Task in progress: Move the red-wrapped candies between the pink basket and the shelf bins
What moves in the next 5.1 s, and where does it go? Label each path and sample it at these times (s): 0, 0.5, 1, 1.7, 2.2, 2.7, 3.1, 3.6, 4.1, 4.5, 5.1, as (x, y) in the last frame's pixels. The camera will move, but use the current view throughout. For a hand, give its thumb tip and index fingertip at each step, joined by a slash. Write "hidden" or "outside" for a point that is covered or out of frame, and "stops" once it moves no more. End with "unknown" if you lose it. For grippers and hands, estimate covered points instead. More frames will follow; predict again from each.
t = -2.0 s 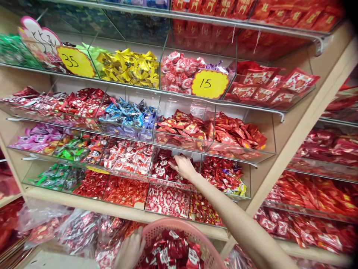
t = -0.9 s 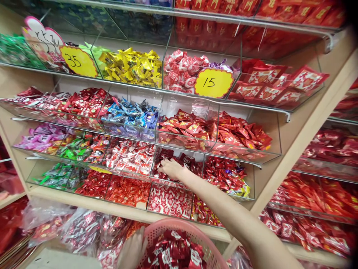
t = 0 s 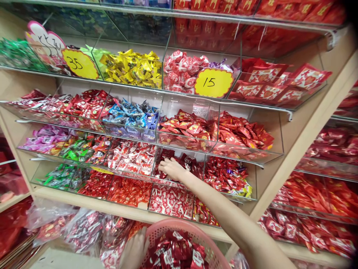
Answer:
pink plastic basket: (181, 250) (181, 251) (182, 252) (181, 256) outside outside outside outside outside outside outside
handful of dark red candies: hidden hidden hidden (175, 166) (174, 166) (195, 222) (197, 235) (196, 250) hidden hidden hidden
right hand: (165, 174)/(161, 171) (163, 173)/(159, 166) (177, 164)/(174, 155) (174, 171)/(170, 164) (174, 168)/(169, 160) (194, 225)/(188, 213) (198, 241)/(191, 229) (204, 258)/(191, 244) (208, 261)/(200, 247) (181, 237)/(185, 228) (190, 240)/(188, 226)

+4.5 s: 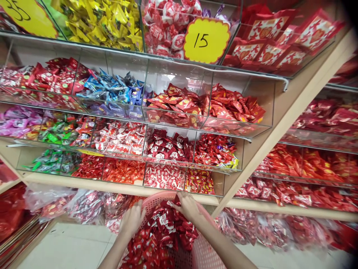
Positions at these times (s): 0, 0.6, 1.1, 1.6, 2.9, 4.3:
right hand: (173, 205)/(177, 198) (181, 207)/(179, 196) (163, 206)/(161, 199) (162, 204)/(159, 196) (177, 143)/(176, 143) unknown

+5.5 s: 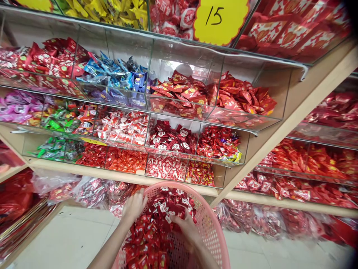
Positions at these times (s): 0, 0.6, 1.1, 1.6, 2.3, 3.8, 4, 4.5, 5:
pink plastic basket: (172, 230) (173, 229) (172, 229) (173, 229) (172, 228) (174, 221) stops
right hand: (172, 215)/(175, 207) (154, 218)/(151, 205) (153, 212)/(150, 203) (157, 202)/(157, 191) unknown

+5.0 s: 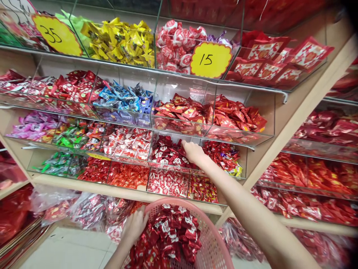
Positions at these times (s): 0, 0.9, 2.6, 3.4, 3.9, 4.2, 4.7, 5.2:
pink plastic basket: (177, 241) (176, 239) (174, 250) stops
handful of dark red candies: (185, 149) (179, 157) (176, 223) hidden hidden hidden hidden hidden
left hand: (146, 212)/(145, 209) (146, 212)/(145, 208) (145, 219)/(150, 203) (142, 230)/(152, 203) stops
right hand: (186, 151)/(181, 145) (177, 161)/(175, 158) (173, 215)/(172, 220) (159, 216)/(155, 214) (165, 212)/(163, 221) (177, 209)/(177, 210) (163, 222)/(158, 216) (160, 221)/(156, 213)

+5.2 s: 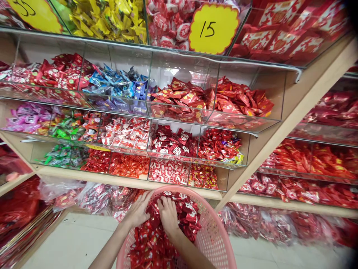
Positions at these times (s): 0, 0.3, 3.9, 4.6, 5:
pink plastic basket: (176, 233) (175, 230) (174, 217) (174, 225) (175, 231)
handful of dark red candies: hidden hidden (162, 137) (174, 161) (184, 196)
right hand: (162, 206)/(157, 200) (160, 207)/(157, 199) (156, 139)/(161, 135) (172, 168)/(174, 159) (182, 202)/(182, 195)

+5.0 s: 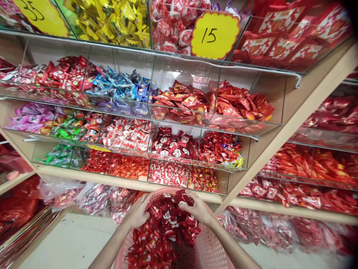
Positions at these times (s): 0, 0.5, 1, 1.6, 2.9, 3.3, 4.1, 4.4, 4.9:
dark red candy with white label: hidden hidden hidden hidden (157, 200) (168, 200) (163, 203) stops
left hand: (145, 213)/(153, 192) (144, 213)/(153, 192) (147, 211)/(153, 191) (143, 202)/(148, 193) (154, 215)/(152, 189) (160, 222)/(153, 191) (156, 218)/(153, 193) (158, 217)/(153, 192) (160, 218)/(153, 193)
right hand: (182, 204)/(182, 198) (181, 205)/(180, 197) (176, 206)/(177, 200) (153, 210)/(155, 200) (161, 195)/(160, 199) (174, 196)/(173, 199) (168, 200)/(170, 204) (169, 200)/(170, 203) (176, 202)/(175, 212)

